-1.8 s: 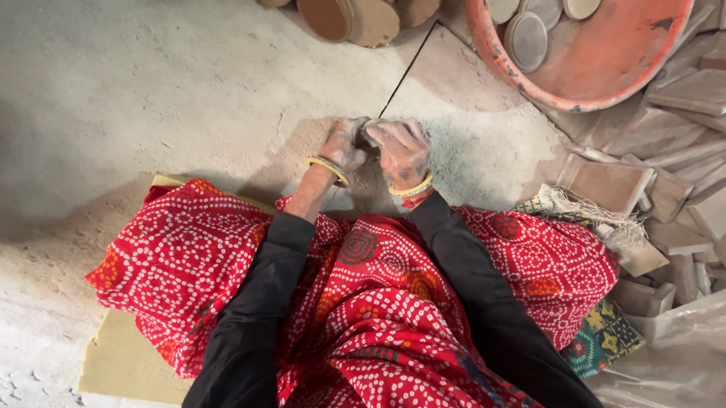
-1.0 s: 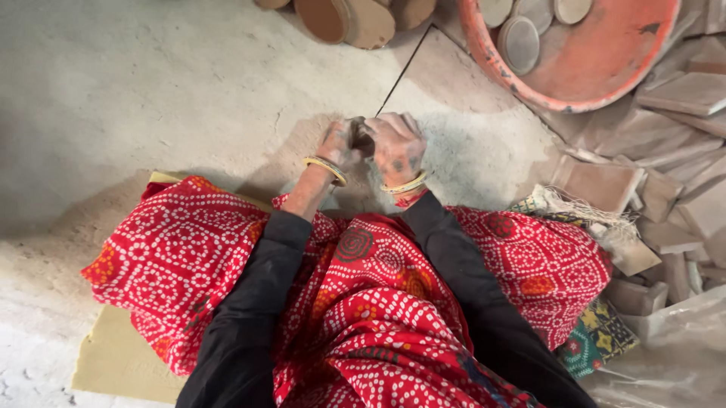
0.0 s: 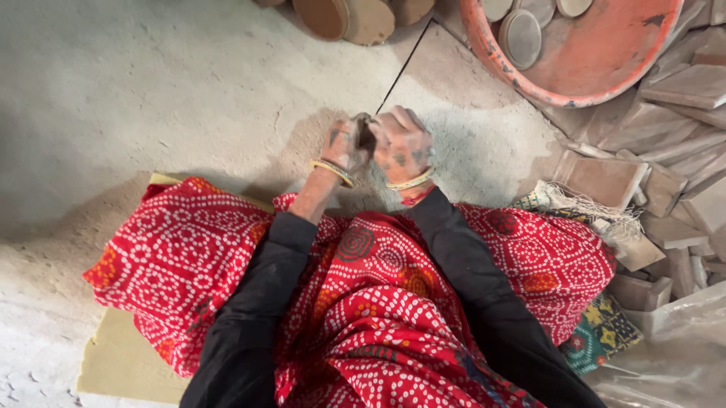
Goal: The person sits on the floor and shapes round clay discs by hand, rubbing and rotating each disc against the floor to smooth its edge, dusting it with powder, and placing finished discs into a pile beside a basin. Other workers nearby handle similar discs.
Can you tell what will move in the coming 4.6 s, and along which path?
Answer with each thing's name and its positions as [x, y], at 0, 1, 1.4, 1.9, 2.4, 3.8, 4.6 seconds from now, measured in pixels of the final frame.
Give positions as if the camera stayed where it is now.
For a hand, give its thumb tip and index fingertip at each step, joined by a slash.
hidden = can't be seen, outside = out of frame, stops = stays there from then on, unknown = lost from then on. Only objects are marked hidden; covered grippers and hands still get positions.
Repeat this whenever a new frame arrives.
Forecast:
left hand: [374, 152]/[372, 125] [362, 149]/[357, 129] [365, 140]/[368, 121] [361, 115]/[361, 103] [358, 150]/[356, 122] [359, 145]/[358, 124] [362, 135]/[362, 120]
right hand: [380, 124]/[381, 123] [377, 134]/[380, 127] [366, 129]/[360, 121] [368, 136]/[367, 131] [372, 138]/[373, 132] [378, 136]/[380, 132] [381, 136]/[381, 132]

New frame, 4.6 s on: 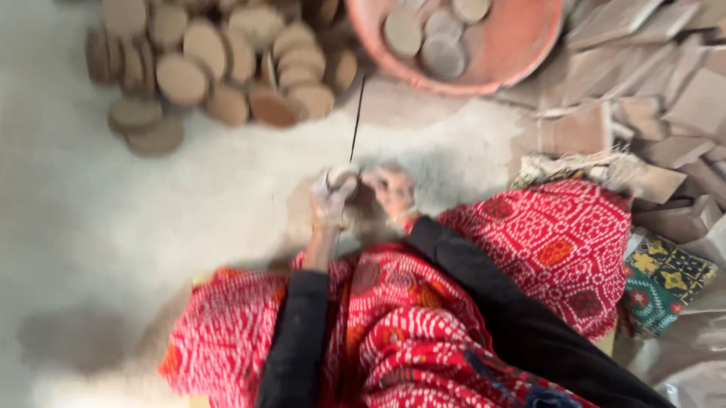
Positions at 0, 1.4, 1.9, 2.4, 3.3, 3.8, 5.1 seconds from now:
round clay disc: [344, 180] [352, 175] [351, 184] [351, 182] [346, 188] [344, 183] [305, 196]
folded grey sandpaper: hidden hidden [356, 174] [364, 174] hidden hidden [335, 165]
left hand: [353, 182]/[348, 170] [362, 181]/[352, 170] [355, 190]/[351, 174] [357, 192]/[350, 176] [351, 199]/[343, 183] [349, 196]/[341, 172] [37, 296]/[18, 245]
right hand: [367, 176]/[367, 173] [365, 173]/[366, 170] [360, 174]/[355, 167] [363, 178]/[363, 172] [356, 190]/[347, 179] [358, 191]/[347, 179] [326, 173]/[326, 170]

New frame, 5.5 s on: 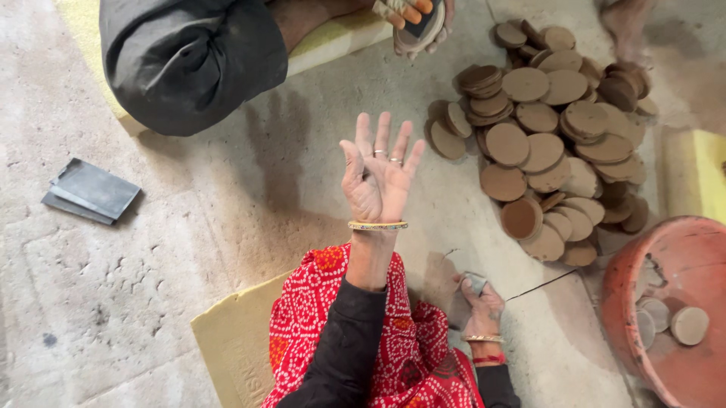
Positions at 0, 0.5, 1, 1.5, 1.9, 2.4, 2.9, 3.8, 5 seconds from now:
folded grey sandpaper: [473, 286] [498, 298] [468, 286] [465, 297] [516, 305] [508, 327] [632, 299] [481, 329] [492, 368]
left hand: [342, 144]/[364, 114] [306, 162]/[349, 116] [365, 146]/[380, 129] [407, 141]/[417, 132] [505, 194]/[513, 208] [508, 212]/[511, 210] [433, 152]/[470, 135] [526, 227]/[499, 231] [547, 357]/[598, 337]
right hand: [466, 282]/[464, 276] [524, 290]/[517, 279] [491, 266]/[479, 253] [489, 280]/[476, 268] [550, 297]/[531, 272] [540, 317]/[523, 295] [688, 295]/[658, 255] [503, 308]/[500, 295] [521, 354]/[509, 347]

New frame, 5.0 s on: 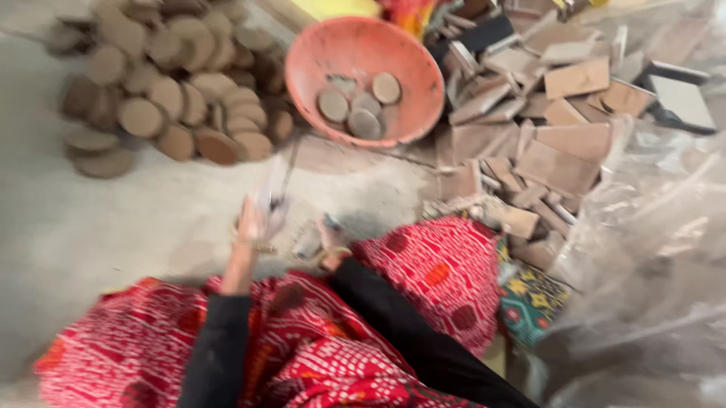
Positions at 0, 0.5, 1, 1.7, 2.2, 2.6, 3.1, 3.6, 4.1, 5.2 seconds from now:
round clay disc: [252, 217] [252, 217] [252, 217] [252, 217] [252, 217] [267, 230] [293, 232] stops
folded grey sandpaper: [316, 236] [312, 237] [307, 238] [316, 236] [322, 242] [317, 241] [321, 219] [301, 217] [310, 214] [313, 221]
left hand: [288, 199]/[285, 156] [302, 238]/[310, 220] [292, 272]/[290, 270] [236, 248]/[242, 235] [244, 217]/[227, 209] [272, 235]/[256, 220] [299, 240]/[291, 226] [299, 241]/[297, 225] stops
right hand: [316, 209]/[313, 213] [306, 211]/[305, 211] [305, 212]/[306, 212] [328, 204]/[325, 205] [321, 211]/[326, 211] [316, 221]/[316, 218] [312, 220]/[315, 211] [299, 222]/[298, 210] [312, 217]/[310, 209] [318, 224]/[304, 217]

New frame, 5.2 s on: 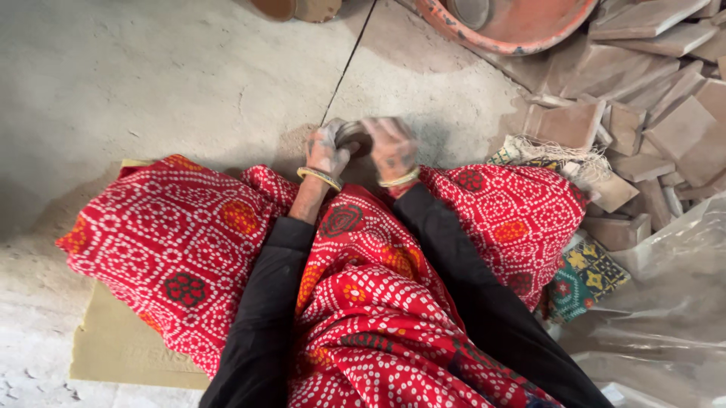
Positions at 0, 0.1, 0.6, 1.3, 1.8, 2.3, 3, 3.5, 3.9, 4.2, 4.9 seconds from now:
round clay disc: [353, 136] [352, 136] [348, 138] [343, 138] [347, 134] [354, 130] [343, 120] [347, 118] [327, 141] stops
left hand: [356, 144]/[354, 127] [354, 147]/[346, 128] [345, 152]/[330, 120] [346, 149]/[336, 128] [352, 144]/[354, 128] [359, 134]/[358, 119] [358, 121]/[358, 108] [354, 122]/[358, 116] [332, 144]/[330, 126] [334, 145]/[333, 127] [336, 149]/[332, 132]
right hand: [381, 130]/[367, 118] [381, 128]/[371, 117] [374, 129]/[372, 124] [369, 131]/[369, 125] [369, 130]/[360, 120] [368, 137]/[359, 117] [354, 122]/[344, 110] [360, 113]/[358, 108] [345, 144]/[334, 129] [353, 135]/[348, 125] [350, 140]/[342, 129]

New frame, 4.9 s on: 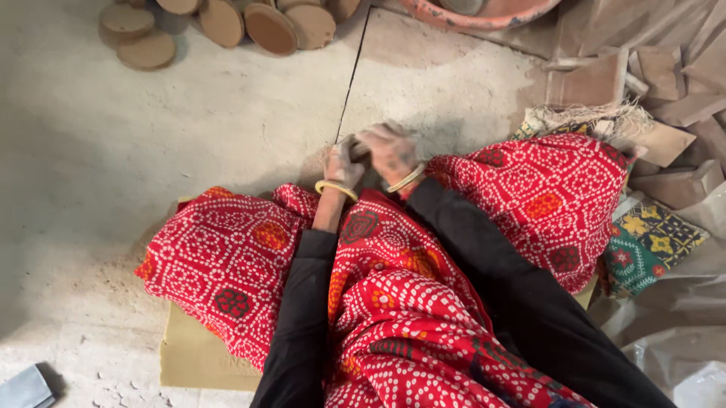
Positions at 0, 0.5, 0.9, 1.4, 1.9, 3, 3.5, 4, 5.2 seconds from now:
round clay disc: [357, 148] [358, 153] [357, 151] [357, 153] [359, 145] [354, 147] [355, 148] [350, 151] [352, 129]
folded grey sandpaper: hidden hidden hidden hidden [369, 133] hidden hidden hidden [387, 134]
left hand: [363, 158]/[357, 143] [364, 161]/[349, 140] [362, 160]/[350, 139] [357, 162]/[347, 141] [369, 151]/[360, 134] [360, 155]/[353, 136] [361, 156]/[353, 136] [362, 154]/[354, 141] [356, 138]/[350, 124]
right hand: [370, 145]/[360, 137] [372, 141]/[367, 134] [370, 136]/[370, 131] [372, 145]/[366, 138] [374, 134]/[370, 127] [368, 139]/[360, 129] [373, 138]/[369, 133] [361, 137]/[352, 130] [391, 139]/[386, 130]

